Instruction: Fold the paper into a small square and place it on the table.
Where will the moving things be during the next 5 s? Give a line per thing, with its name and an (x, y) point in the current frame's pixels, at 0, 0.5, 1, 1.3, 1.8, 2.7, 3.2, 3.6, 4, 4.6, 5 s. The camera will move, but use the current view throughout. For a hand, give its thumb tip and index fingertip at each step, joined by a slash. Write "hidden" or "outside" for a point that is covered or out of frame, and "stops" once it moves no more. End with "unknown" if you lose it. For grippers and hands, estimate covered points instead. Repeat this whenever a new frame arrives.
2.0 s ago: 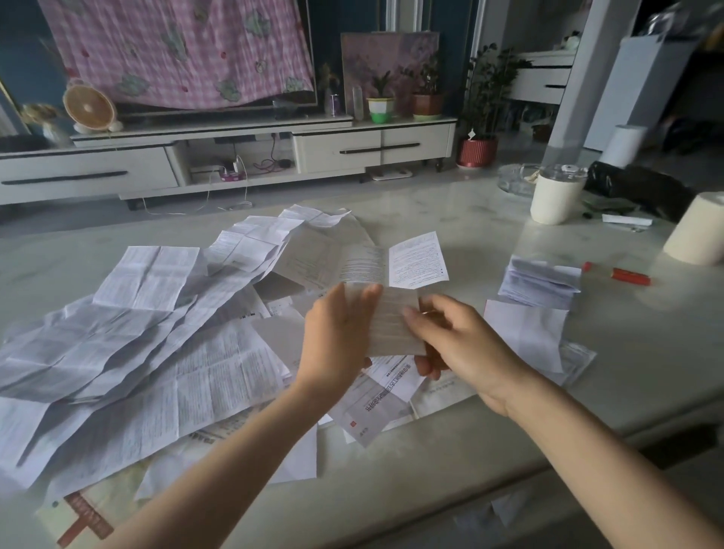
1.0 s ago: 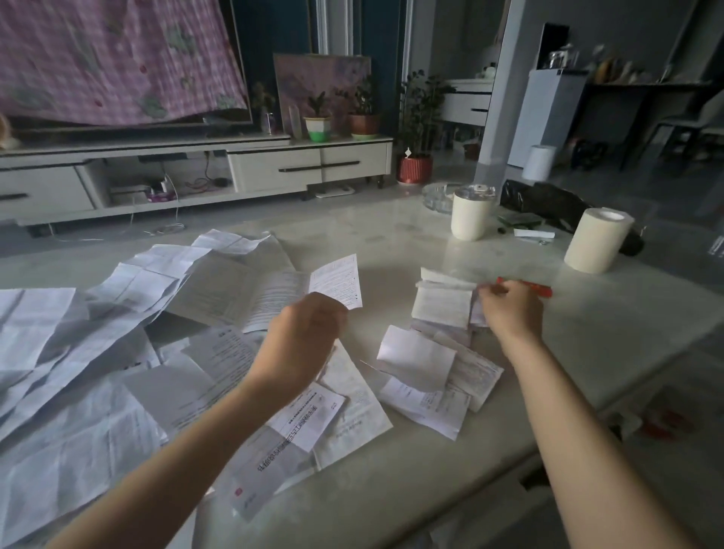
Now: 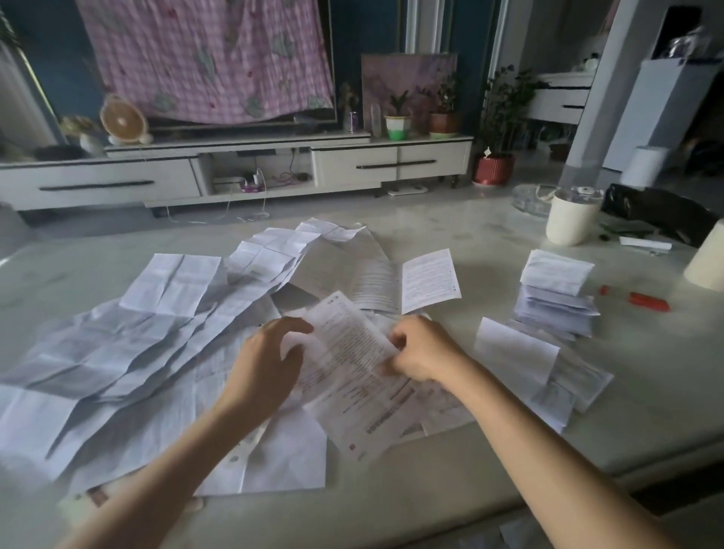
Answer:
white leaflet with red logo: (351, 374) (350, 310) (321, 312) (314, 311) (318, 393) (342, 353) (342, 346) (494, 298) (577, 306) (570, 323) (534, 363)
left hand: (294, 343)/(311, 324) (326, 313)/(330, 312) (299, 302)/(304, 313) (284, 317)/(292, 316) (303, 322)/(312, 325) (312, 334)/(326, 327) (330, 333)/(332, 330) (335, 336)/(343, 332) (498, 369)/(518, 287) (501, 377)/(519, 376) (498, 365)/(490, 377)
right hand: (378, 371)/(391, 361) (373, 325)/(365, 319) (370, 309)/(361, 309) (369, 316)/(356, 309) (333, 365)/(340, 352) (385, 334)/(376, 328) (380, 332)/(374, 319) (525, 310)/(524, 299) (602, 327)/(597, 307) (602, 339)/(602, 323) (561, 368)/(572, 358)

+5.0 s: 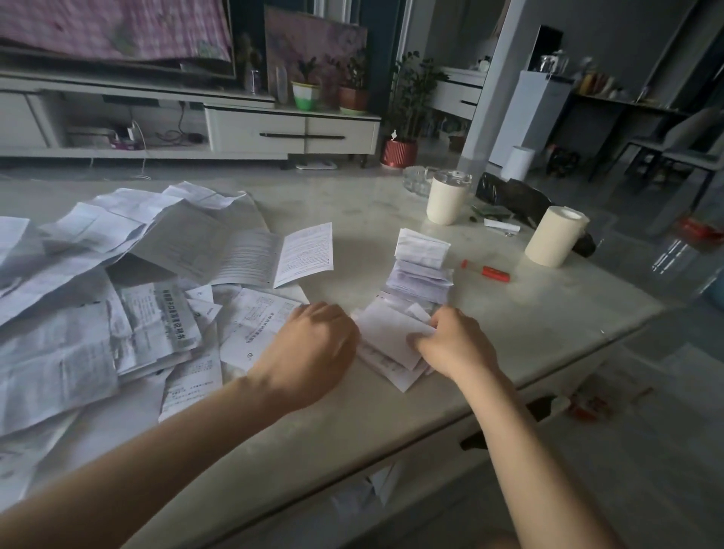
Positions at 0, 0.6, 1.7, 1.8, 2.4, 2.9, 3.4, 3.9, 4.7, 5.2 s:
white leaflet with red logo: (393, 331) (424, 300) stops
teal-edged brochure: (243, 254) (243, 254) (167, 73) (131, 45) (133, 160) (133, 193) (140, 283) (154, 314) (155, 313) (251, 257)
left hand: (352, 334)/(350, 347) (297, 291)/(303, 278) outside outside outside outside outside (29, 272)/(54, 252) (23, 296)/(66, 279) (157, 246)/(173, 236)
right hand: (416, 334)/(427, 324) (433, 265)/(428, 272) (172, 134)/(219, 109) (157, 95)/(198, 80) outside (74, 39)/(122, 45) (148, 215)/(125, 192) (213, 225)/(171, 219) (234, 318)/(164, 294) (276, 268)/(278, 250)

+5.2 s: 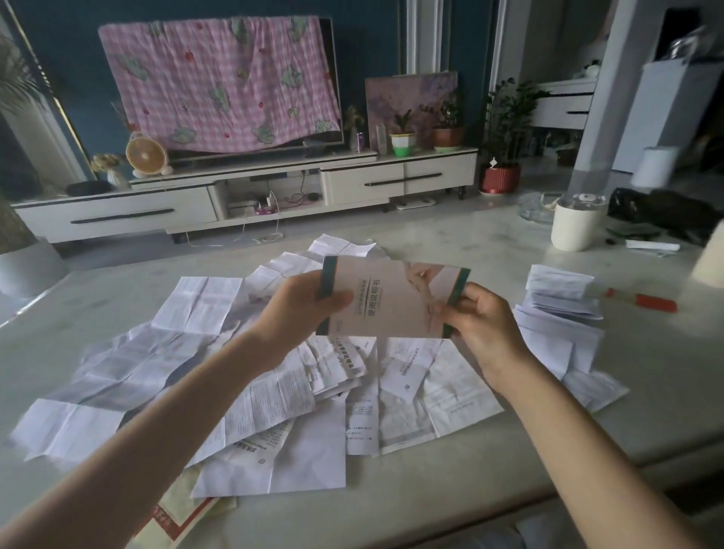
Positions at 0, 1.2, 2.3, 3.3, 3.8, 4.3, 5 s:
teal-edged brochure: (393, 298) (493, 286) stops
white printed leaflet: (407, 364) (407, 364) (415, 317) (390, 329) (379, 335) (382, 338) (377, 370)
left hand: (343, 295)/(356, 286) (372, 318)/(380, 310) (379, 325)/(394, 318) (365, 337)/(369, 348) (359, 338)/(358, 360) (359, 342)/(357, 358) (355, 326)/(348, 307)
right hand: (429, 307)/(430, 292) (427, 301)/(422, 292) (438, 307)/(431, 301) (392, 318)/(392, 314) (384, 320)/(389, 315) (392, 313)/(396, 317) (384, 335)/(389, 342)

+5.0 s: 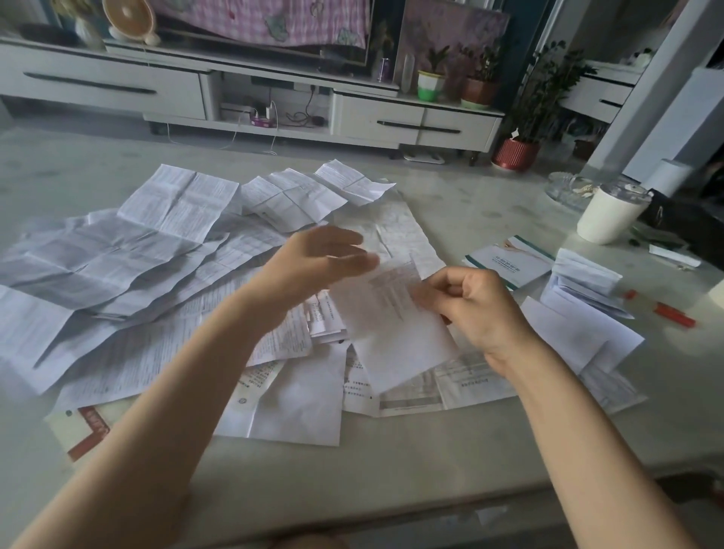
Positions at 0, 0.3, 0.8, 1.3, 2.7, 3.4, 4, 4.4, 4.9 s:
white printed leaflet: (391, 326) (367, 354) (367, 350) (414, 269) (411, 327) (552, 339) (569, 332) stops
white leaflet with dark stripe: (343, 294) (343, 294) (343, 294) (343, 294) (343, 294) (343, 294) (343, 294) (336, 287) (409, 245)
left hand: (384, 270)/(371, 246) (396, 287)/(391, 291) (393, 284)/(382, 285) (397, 259)/(402, 273) (391, 299)/(412, 304) (387, 299)/(423, 304) (309, 311)/(320, 283) (325, 353)/(299, 283) (344, 231)/(309, 182)
right hand: (408, 288)/(415, 297) (375, 300)/(384, 311) (414, 313)/(410, 310) (440, 266)/(435, 263) (448, 312)/(447, 311) (619, 353)/(604, 347) (403, 317)/(403, 310) (353, 300)/(372, 279) (462, 195)/(458, 195)

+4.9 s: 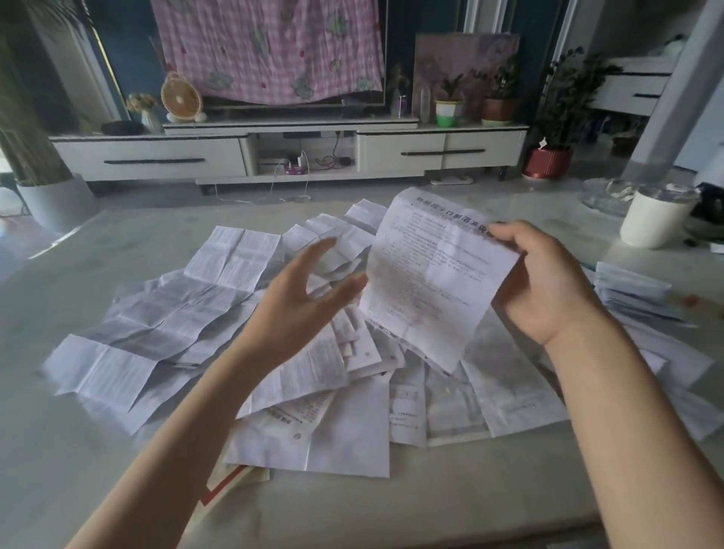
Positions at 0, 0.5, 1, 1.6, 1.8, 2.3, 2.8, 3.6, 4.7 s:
white leaflet with dark stripe: (436, 277) (408, 290) (363, 271) (369, 293) (373, 295) (375, 293) (383, 310) (409, 337) (642, 406)
left hand: (375, 272)/(341, 230) (371, 274)/(383, 283) (315, 238)/(363, 263) (362, 293)/(373, 291) (364, 291)/(374, 295) (361, 295)/(373, 291) (371, 284)/(389, 297) (404, 318)/(404, 322) (576, 351)/(579, 319)
right hand: (482, 224)/(478, 226) (433, 261)/(422, 253) (432, 275)/(393, 259) (396, 281)/(398, 285) (399, 286)/(398, 284) (403, 296)/(390, 284) (430, 300)/(403, 306) (447, 318)/(453, 321) (661, 393)/(682, 400)

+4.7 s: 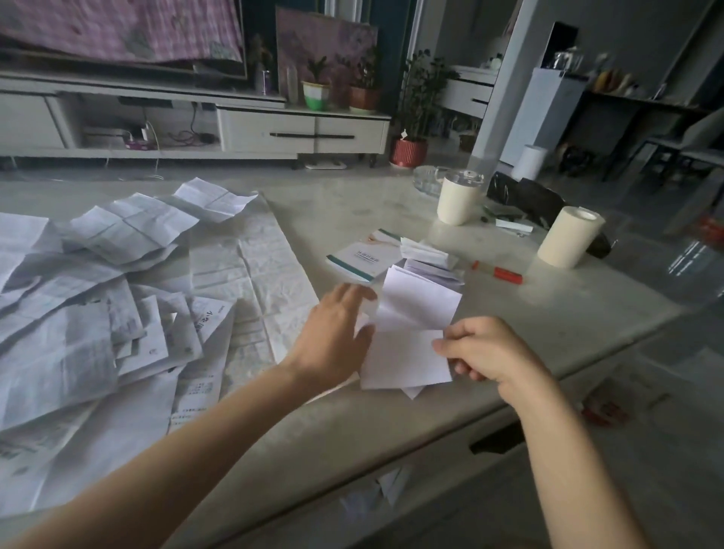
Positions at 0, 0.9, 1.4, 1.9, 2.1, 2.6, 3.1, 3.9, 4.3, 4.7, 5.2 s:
white leaflet with dark stripe: (405, 359) (463, 283) (414, 339) (420, 307) stops
white leaflet with barcode marks: (119, 308) (119, 308) (119, 308) (119, 308) (119, 308) (119, 308) (58, 326) (186, 295) (165, 382) (181, 339) (189, 318)
left hand: (369, 319)/(373, 290) (393, 341)/(380, 262) (378, 316)/(378, 299) (408, 294)/(390, 275) (352, 252)/(347, 250) (143, 395)/(115, 322) (24, 305)/(51, 234) (115, 296)/(137, 301) (109, 326)/(140, 323) (76, 275)/(141, 305) (122, 324)/(132, 319)
right hand: (432, 345)/(441, 348) (488, 316)/(491, 310) (437, 351)/(446, 364) (452, 298)/(448, 299) (440, 262)/(431, 260) (203, 325)/(201, 337) (89, 339)/(107, 311) (213, 298)/(187, 282) (244, 306)/(188, 297) (173, 309)/(186, 304) (199, 315)/(195, 306)

